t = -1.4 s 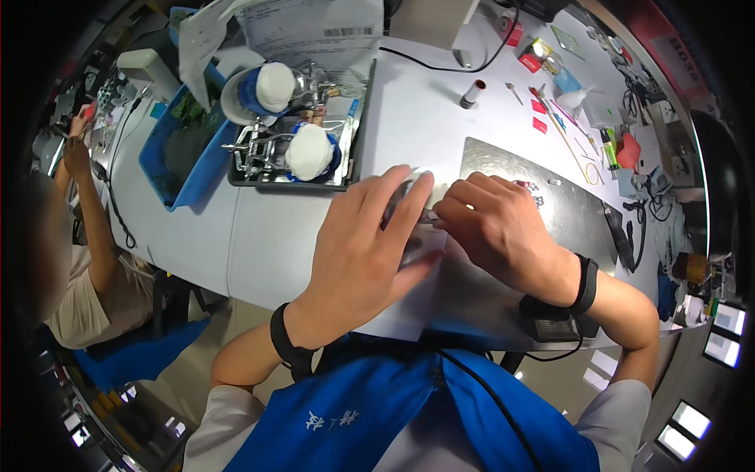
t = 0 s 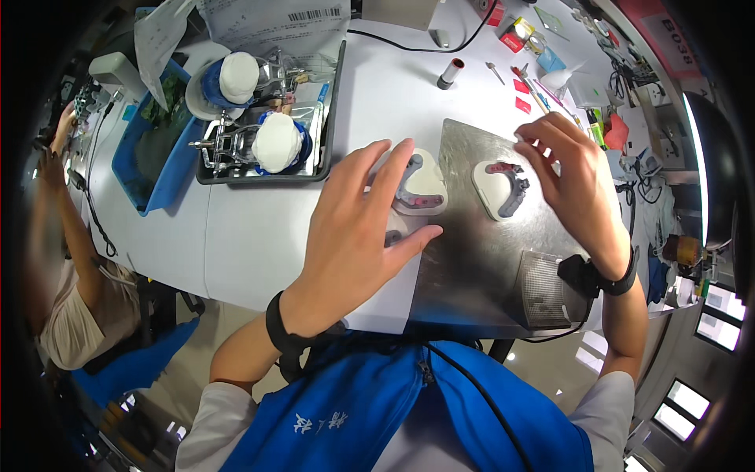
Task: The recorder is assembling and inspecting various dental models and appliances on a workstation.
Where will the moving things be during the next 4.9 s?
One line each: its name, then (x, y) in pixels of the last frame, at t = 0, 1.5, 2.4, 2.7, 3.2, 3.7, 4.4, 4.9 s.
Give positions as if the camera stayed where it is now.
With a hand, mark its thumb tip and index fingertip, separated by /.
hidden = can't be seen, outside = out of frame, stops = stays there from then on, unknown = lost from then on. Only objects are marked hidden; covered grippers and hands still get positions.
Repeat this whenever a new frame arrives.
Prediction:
grey dental model on white base, short pink gum section: (395, 236) (401, 256) (404, 257) (402, 249) (384, 230) stops
small grey metal dental piece: (520, 140) (544, 166) stops
small grey metal dental piece: hidden hidden hidden (519, 167) (542, 163) (547, 172) stops
left hand: (416, 223)/(406, 151) (410, 284)/(402, 211) (408, 286)/(407, 213) (400, 282)/(405, 212) (277, 111)/(275, 94) (282, 96)/(264, 84) (248, 76)/(230, 60) (240, 78)/(224, 71)
right hand: (521, 149)/(525, 137) (424, 257)/(431, 236) (433, 262)/(436, 235) (531, 180)/(535, 169) (552, 168)/(554, 157) (566, 190)/(568, 174) (590, 177)/(587, 165) (579, 181)/(576, 173)

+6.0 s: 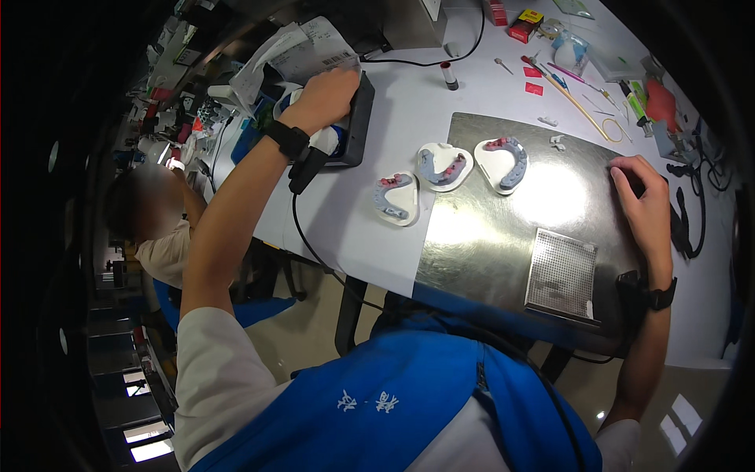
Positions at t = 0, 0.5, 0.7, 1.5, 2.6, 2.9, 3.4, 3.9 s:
short ivory dental bridge: hidden hidden (437, 112) (445, 94) stops
clear plastic bag: (250, 80) (250, 80) (250, 80) (250, 80) (269, 83) (263, 76) (257, 71) (257, 71)
metal articulator with blue plate, plaster and round base: (296, 105) (296, 105) (296, 105) (296, 105) (313, 90) (309, 77) (306, 83) (306, 83)
left hand: (345, 96)/(349, 88) (426, 111)/(419, 106) (432, 117)/(428, 109) (291, 136)/(301, 124) (312, 104)/(296, 90) (297, 76)/(291, 73) (315, 133)/(299, 100) (311, 137)/(297, 93)
right hand: (619, 172)/(618, 166) (620, 178)/(619, 172) (618, 176)/(618, 170) (620, 224)/(618, 206) (358, 120)/(354, 120) (364, 120)/(353, 120) (350, 118)/(338, 122) (345, 116)/(351, 117)

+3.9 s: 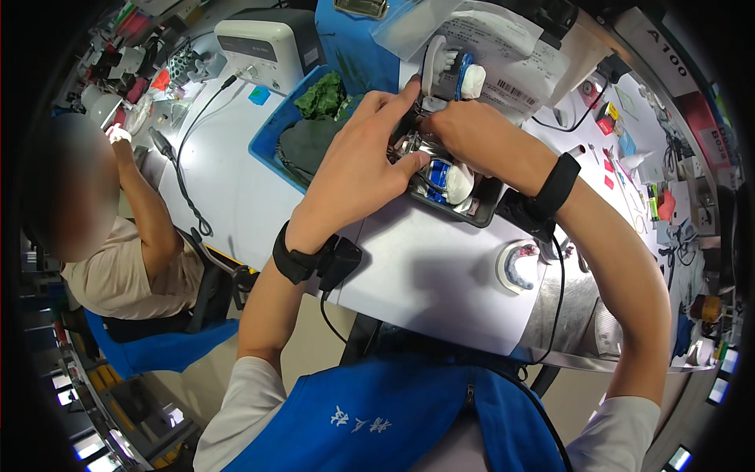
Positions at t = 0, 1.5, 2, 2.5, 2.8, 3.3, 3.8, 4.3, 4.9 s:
small grey metal dental piece: (617, 234) (617, 234) (617, 234) (612, 224) (609, 218) (605, 230) hidden hidden hidden
metal articulator with blue plate and white plaster top: (454, 182) (454, 182) (454, 182) (454, 182) (454, 182) (455, 173) (453, 179) (450, 164) (452, 174)
left hand: (421, 159)/(414, 85) (418, 139)/(406, 100) (505, 301)/(522, 249) (567, 262)/(574, 228) (578, 261)/(582, 234) (462, 171)/(461, 153) (459, 189)/(463, 162) (457, 180)/(447, 138) (456, 186)/(451, 150)
right hand: (441, 136)/(442, 139) (484, 158)/(458, 141) (633, 244)/(629, 239) (607, 225)/(612, 201) (613, 223)/(612, 212) (610, 238)/(606, 221) (625, 352)/(628, 338) (472, 143)/(464, 131) (475, 170)/(470, 159)

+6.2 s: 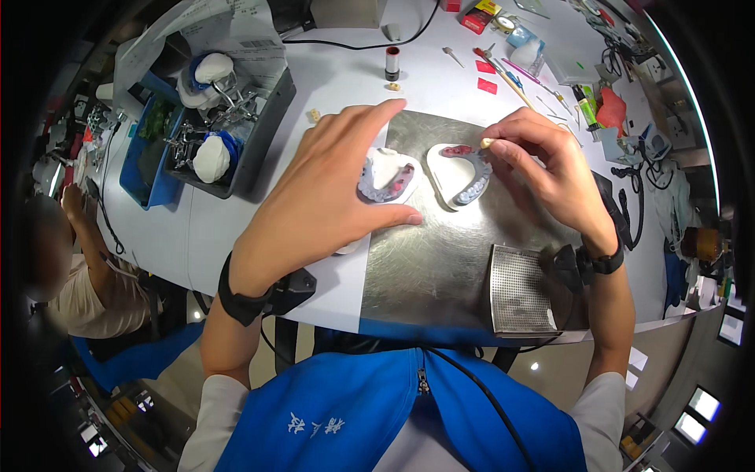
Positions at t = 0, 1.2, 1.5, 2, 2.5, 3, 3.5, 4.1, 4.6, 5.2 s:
grey dental model on white base, short pink gum section: (348, 244) (397, 260) (416, 243) stops
grey dental model on white base, long pink gum section: (388, 176) (388, 176) (389, 175) (397, 153) (401, 151) (393, 153) (437, 185) (316, 183) (331, 175) (331, 175)
long ivory dental bridge: (486, 143) (493, 130) (464, 158) (458, 133) (414, 123) (401, 138) (364, 157) (323, 180) (329, 170) (329, 170)
short ivory dental bridge: (393, 86) (393, 86) (393, 86) (393, 86) (393, 86) (393, 86) (393, 86) (393, 86) (413, 103) (442, 129)
left hand: (407, 224)/(400, 105) (393, 292)/(405, 229) (397, 201)/(391, 148) (398, 163)/(398, 146) (398, 156)/(397, 143) (394, 149)/(391, 143) (437, 225)/(421, 161) (335, 180)/(324, 158) (394, 89)/(384, 83) (428, 124)/(441, 120)
right hand: (495, 150)/(487, 140) (506, 131)/(479, 119) (481, 148)/(462, 146) (461, 125)/(455, 128) (431, 131)/(421, 114) (422, 146)/(411, 125) (466, 190)/(443, 148) (429, 118)/(425, 97) (548, 266)/(541, 235) (490, 189)/(484, 150)

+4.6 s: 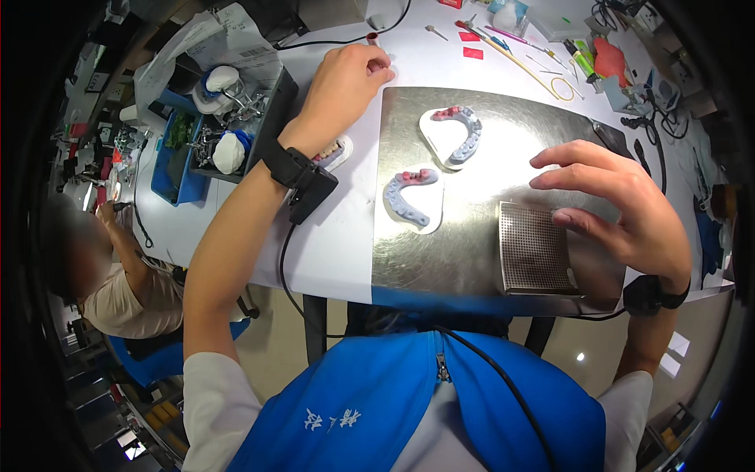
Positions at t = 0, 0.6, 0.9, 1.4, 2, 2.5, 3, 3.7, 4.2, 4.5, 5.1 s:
short ivory dental bridge: (402, 80) (431, 96) (390, 142) (420, 171) (413, 175) (415, 170) (422, 172) (419, 181) stops
small ivory dental crown piece: (318, 105) (318, 105) (318, 105) (318, 105) (318, 105) (318, 105) (318, 105) (345, 99) (365, 96) (438, 107) (429, 92)
left hand: (391, 73)/(383, 69) (415, 92)/(432, 89) (385, 144)/(392, 131) (407, 176)/(412, 159) (413, 183)/(415, 161) (416, 181)/(414, 165) (405, 178)/(413, 165) (315, 104)/(316, 93) (362, 103)/(359, 94) (439, 116)/(439, 105) (427, 98)/(430, 90)
right hand: (556, 215)/(543, 182) (489, 147)/(478, 111) (483, 160)/(462, 114) (484, 162)/(461, 111) (478, 166)/(453, 109) (478, 162)/(457, 114) (481, 162)/(455, 109) stops

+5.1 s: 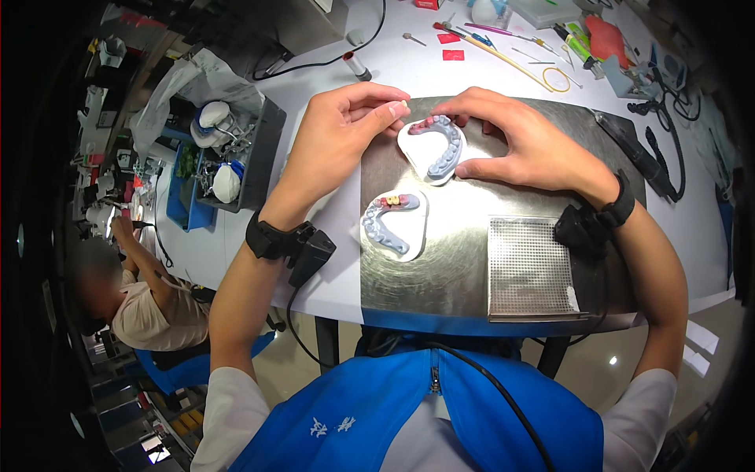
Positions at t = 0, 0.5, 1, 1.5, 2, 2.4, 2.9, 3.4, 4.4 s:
grey dental model on white base, short pink gum section: (394, 224) (394, 224) (394, 224) (394, 224) (394, 224) (394, 211) (375, 192) (378, 194) (382, 195)
grey dental model on white base, full row of teeth: (432, 149) (433, 151) (442, 142) (434, 148) (430, 143) (457, 146) (437, 136) (442, 134) (450, 139)
short ivory dental bridge: (393, 201) (393, 201) (393, 201) (393, 201) (391, 194) (390, 189) (411, 176) (426, 180) (413, 194)
small ivory dental crown piece: (403, 104) (423, 120) (431, 115) (421, 125) (434, 123) (444, 122) (423, 120) (427, 126) (434, 138)
left hand: (400, 111)/(407, 101) (413, 124)/(418, 114) (415, 122)/(419, 113) (416, 157)/(412, 117) (420, 211)/(407, 116) (409, 234)/(383, 156) (366, 202)/(352, 167) (312, 194)/(306, 170) (384, 212)/(393, 171)
right hand: (465, 175)/(439, 115) (464, 175)/(442, 117) (466, 173)/(443, 111) (450, 187)/(432, 125) (439, 181)/(419, 113) (473, 176)/(449, 112) (472, 157)/(433, 99) (484, 157)/(447, 113) (556, 111)/(521, 75)

